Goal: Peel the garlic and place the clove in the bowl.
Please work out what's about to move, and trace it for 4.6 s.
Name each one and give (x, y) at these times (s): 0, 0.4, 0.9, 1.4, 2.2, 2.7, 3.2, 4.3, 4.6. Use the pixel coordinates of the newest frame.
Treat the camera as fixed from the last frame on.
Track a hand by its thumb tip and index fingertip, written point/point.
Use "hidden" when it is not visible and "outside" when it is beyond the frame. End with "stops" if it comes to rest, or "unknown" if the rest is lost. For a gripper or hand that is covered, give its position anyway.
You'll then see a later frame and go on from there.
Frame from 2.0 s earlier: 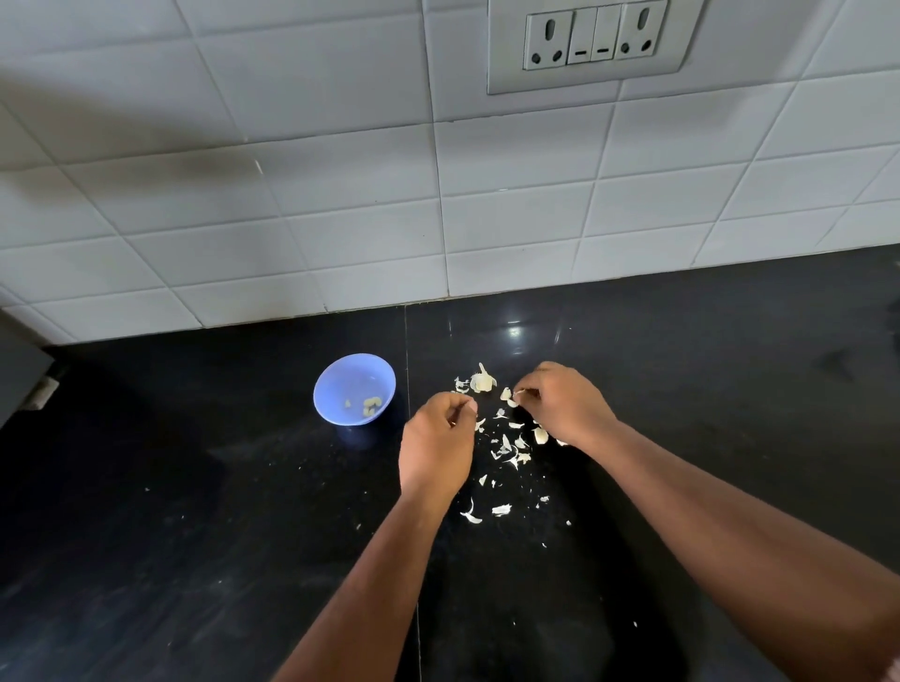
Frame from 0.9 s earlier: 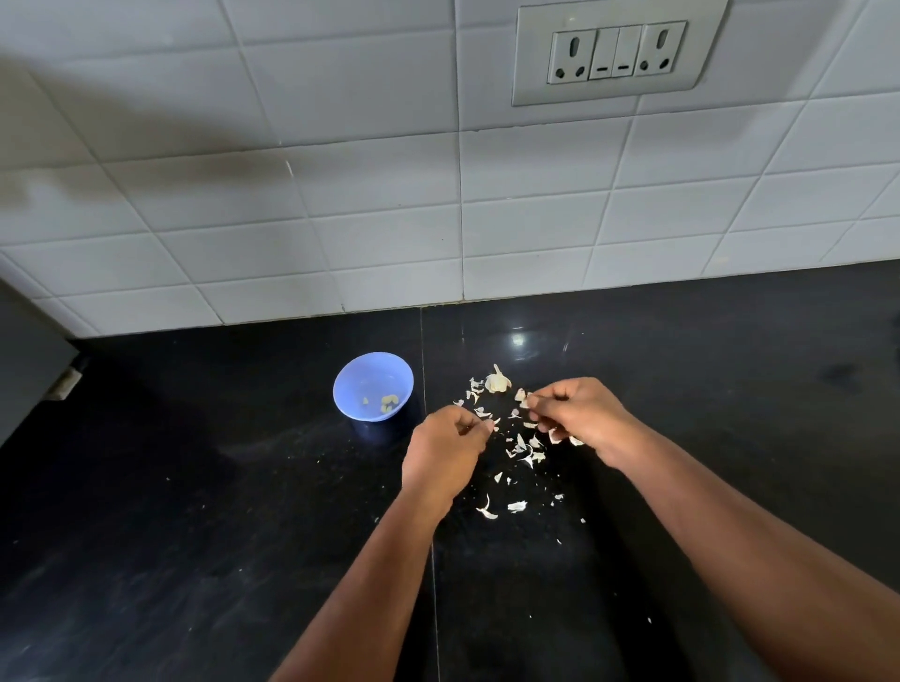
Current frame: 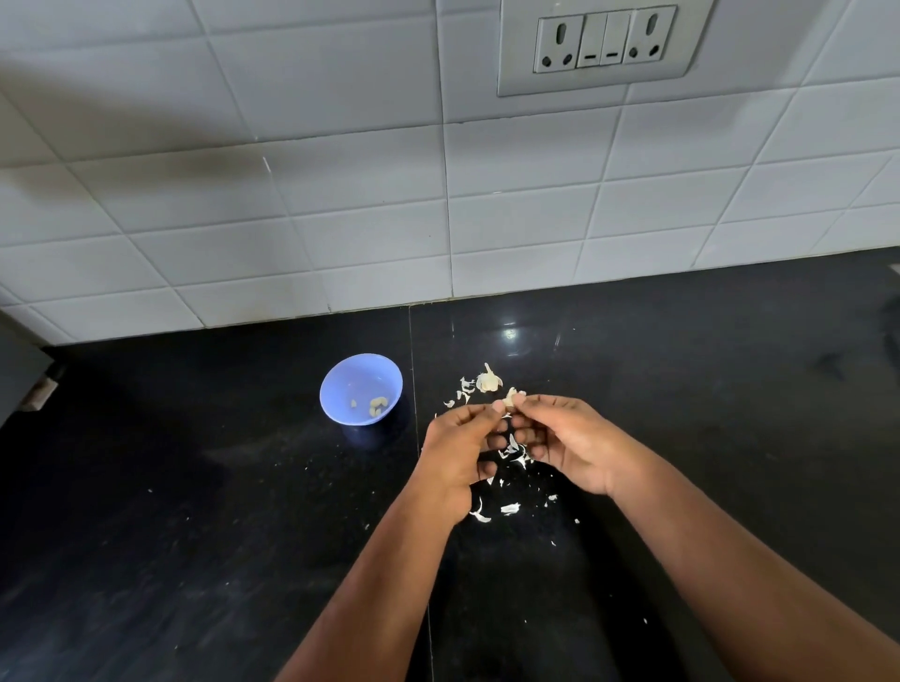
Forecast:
small garlic clove: (508, 402) (504, 410) (500, 397) (514, 398) (498, 425) (491, 413) (511, 403) (498, 405) (497, 398)
left hand: (504, 406)/(507, 413) (500, 405)/(501, 407) (496, 402)/(503, 401) (488, 418)/(495, 421) (488, 413)/(494, 428) (479, 400)/(489, 411) (510, 419)/(508, 402) (490, 408)/(496, 422) (495, 406)/(501, 418)
right hand: (511, 403)/(504, 413) (509, 403)/(493, 406) (504, 403)/(493, 397) (517, 398)/(508, 392) (511, 425)/(494, 407) (504, 414)/(487, 401) (514, 408)/(508, 393) (508, 403)/(498, 397) (504, 403)/(489, 399)

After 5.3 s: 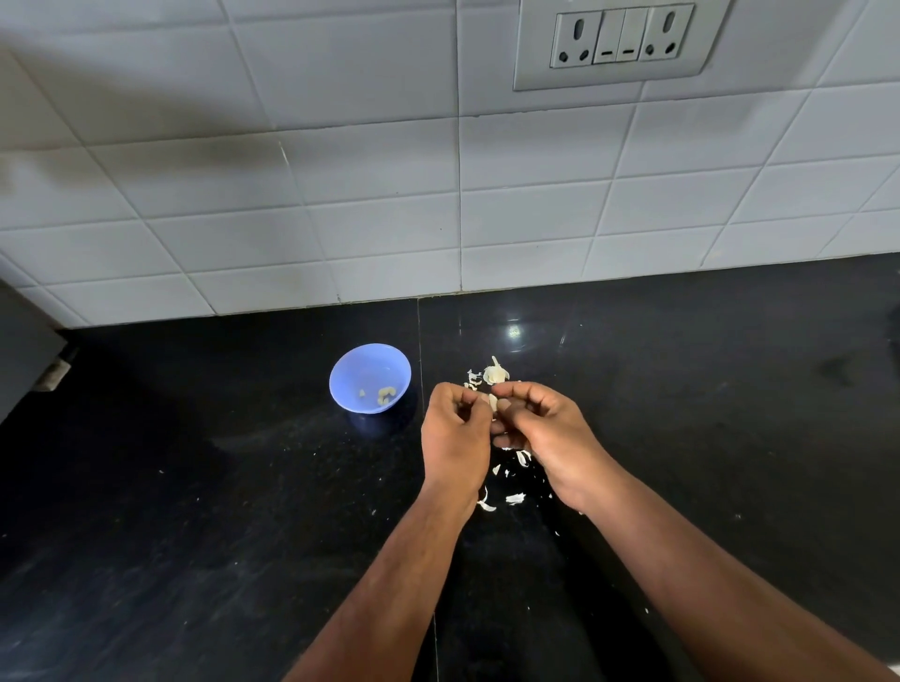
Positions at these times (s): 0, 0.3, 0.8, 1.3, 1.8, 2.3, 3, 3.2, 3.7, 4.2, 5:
left hand: (480, 401)/(477, 401) (474, 404)/(470, 402) (484, 418)/(487, 416) (488, 396)/(499, 407) (483, 397)/(494, 394) (489, 405)/(501, 400) (496, 411)/(498, 398) (495, 407)/(498, 397) (490, 410)/(493, 408) (476, 411)/(490, 418) (480, 393)/(492, 395)

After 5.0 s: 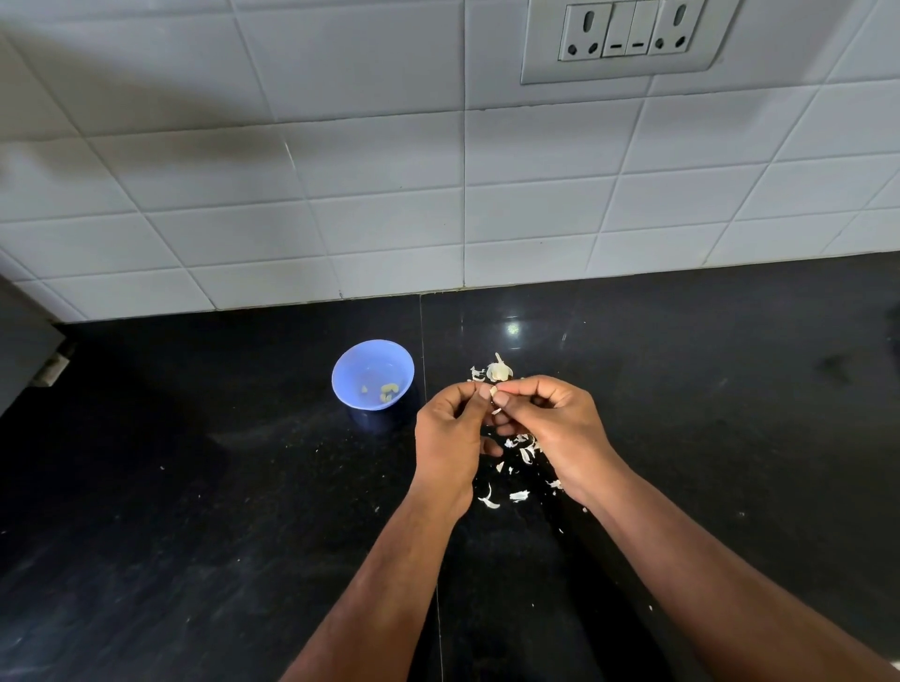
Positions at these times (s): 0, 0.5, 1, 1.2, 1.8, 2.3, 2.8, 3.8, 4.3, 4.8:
small garlic clove: (494, 391) (502, 380) (496, 382) (496, 388) (502, 375) (493, 385) (455, 401) (374, 389) stops
left hand: (485, 390)/(497, 392) (477, 378)/(488, 396) (488, 385)/(493, 384) (487, 389)/(490, 389) (459, 388)/(473, 413) (492, 390)/(491, 394) (439, 422)/(451, 424) (415, 419)/(427, 424) (419, 415)/(431, 411) (449, 411)/(457, 414)
right hand: (498, 397)/(496, 388) (508, 392)/(502, 368) (506, 392)/(497, 377) (505, 402)/(492, 382) (510, 384)/(495, 368) (504, 392)/(487, 373) (457, 407)/(448, 398) (469, 458)/(455, 445) (488, 433)/(478, 440) (487, 427)/(476, 434)

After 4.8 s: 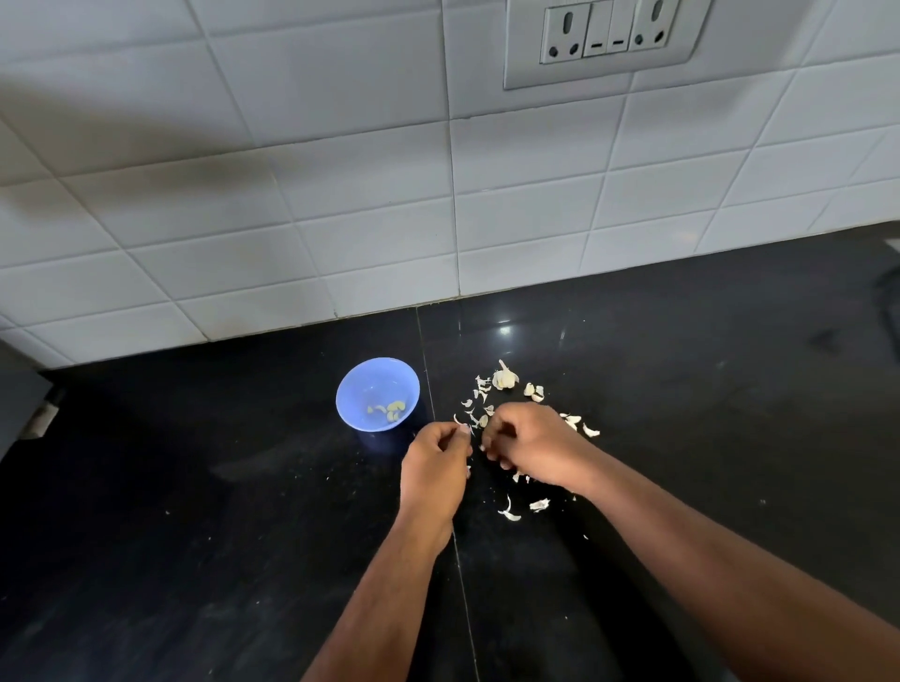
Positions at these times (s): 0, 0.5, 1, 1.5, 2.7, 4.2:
small garlic clove: (484, 447) (514, 411) (509, 406) (531, 400) (529, 389) (519, 385)
left hand: (460, 426)/(468, 428) (514, 415)/(520, 418) (504, 407)/(516, 410) (503, 421)/(515, 426) (525, 393)/(526, 396) (513, 389)/(522, 403)
right hand: (500, 438)/(490, 447) (524, 409)/(516, 405) (517, 406)/(503, 402) (535, 392)/(524, 390) (536, 393)/(527, 381) (522, 377)/(513, 400)

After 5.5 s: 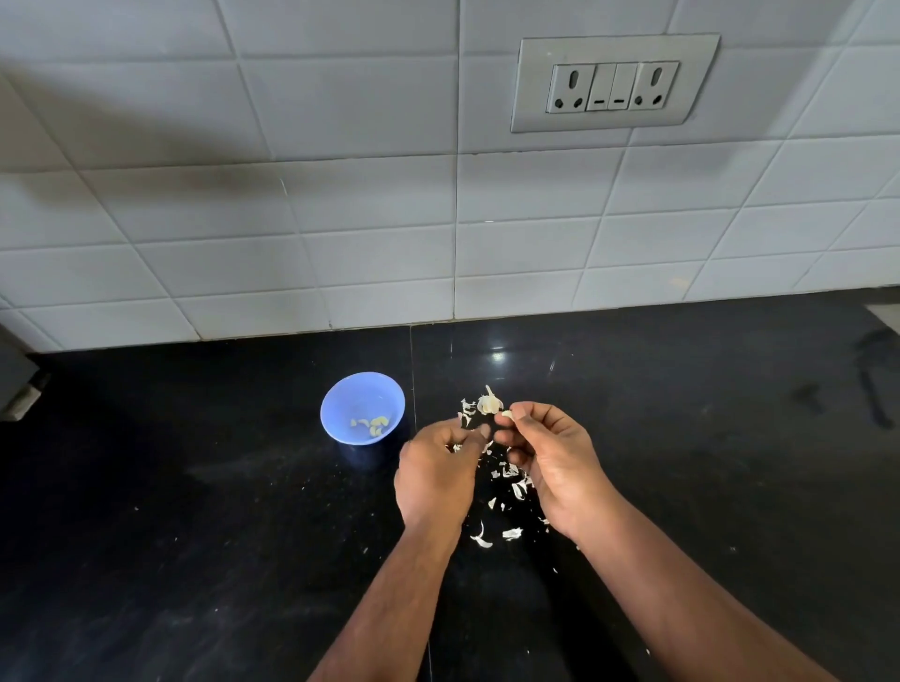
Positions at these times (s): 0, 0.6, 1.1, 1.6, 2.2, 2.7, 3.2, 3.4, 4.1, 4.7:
small garlic clove: (508, 413) (505, 427) (487, 427) (475, 420) (483, 422) (491, 420) (478, 432) (474, 435) (390, 402) (376, 424)
left hand: (480, 421)/(481, 441) (501, 428)/(504, 426) (479, 426)/(487, 425) (470, 419)/(477, 420) (474, 420)/(483, 423) (487, 422)/(496, 422) (476, 439)/(478, 424) (476, 445)/(476, 439) (382, 439)/(390, 445) (482, 430)/(490, 454)
right hand: (512, 414)/(507, 410) (508, 423)/(496, 404) (504, 429)/(494, 410) (493, 447)/(493, 424) (491, 429)/(484, 430) (503, 420)/(502, 424) (535, 436)/(513, 406) (478, 434)/(471, 431) (398, 399)/(393, 394) (559, 456)/(562, 445)

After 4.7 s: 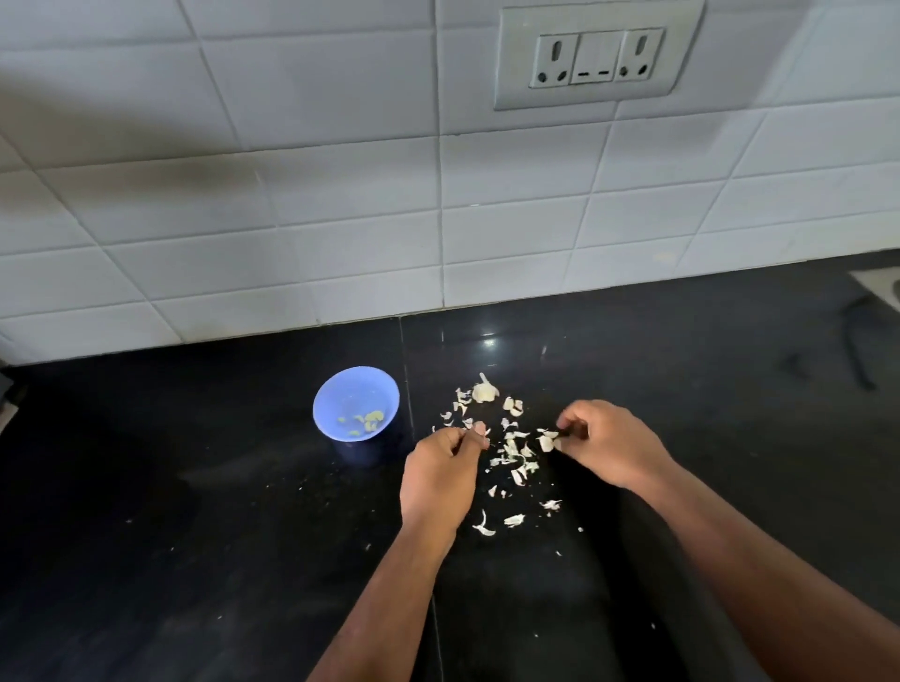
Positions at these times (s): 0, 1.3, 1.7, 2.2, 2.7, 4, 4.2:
slender curved garlic clove: (560, 442) (564, 427) (525, 445) (476, 480) (467, 462) (514, 413) (503, 418)
left hand: (477, 420)/(487, 444) (540, 435)/(534, 433) (499, 441)/(498, 442) (430, 431)/(432, 436) (440, 444)/(452, 448) (468, 460)/(480, 473) (477, 454)/(485, 486)
right hand: (556, 441)/(558, 430) (548, 428)/(531, 424) (519, 448)/(515, 448) (474, 473)/(477, 481) (469, 448)/(470, 457) (511, 407)/(500, 399) (507, 419)/(492, 406)

